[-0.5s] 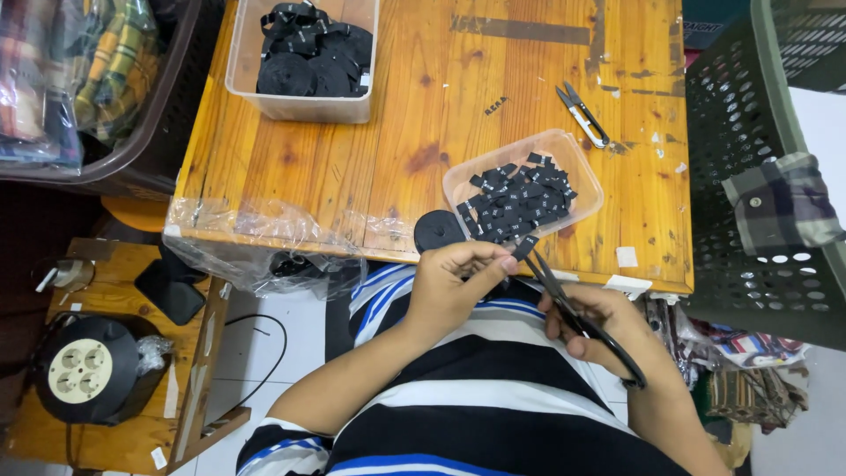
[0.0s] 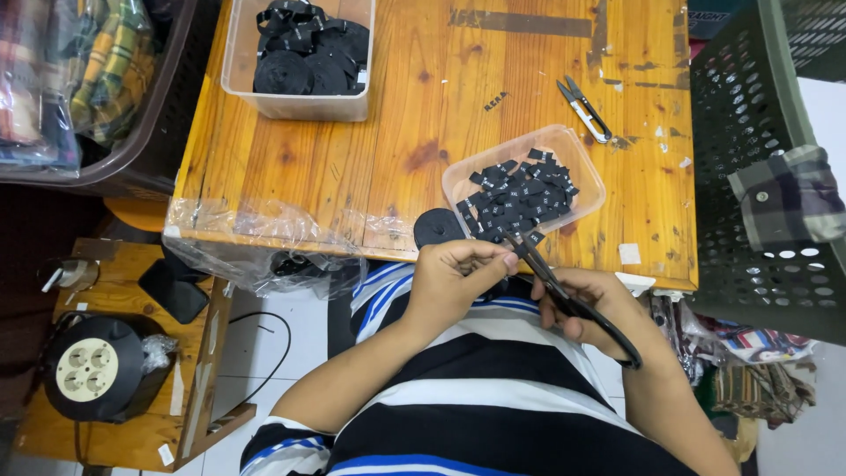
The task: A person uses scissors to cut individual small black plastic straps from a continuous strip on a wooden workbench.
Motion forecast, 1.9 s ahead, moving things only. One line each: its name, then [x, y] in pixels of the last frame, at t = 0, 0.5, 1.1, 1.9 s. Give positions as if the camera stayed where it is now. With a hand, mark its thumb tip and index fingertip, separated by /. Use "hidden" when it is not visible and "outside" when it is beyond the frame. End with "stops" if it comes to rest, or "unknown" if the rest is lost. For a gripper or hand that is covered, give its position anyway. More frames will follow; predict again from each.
right hand: [559, 333]/[526, 287] [555, 325]/[525, 293] [550, 319]/[531, 302] [539, 304]/[534, 297]

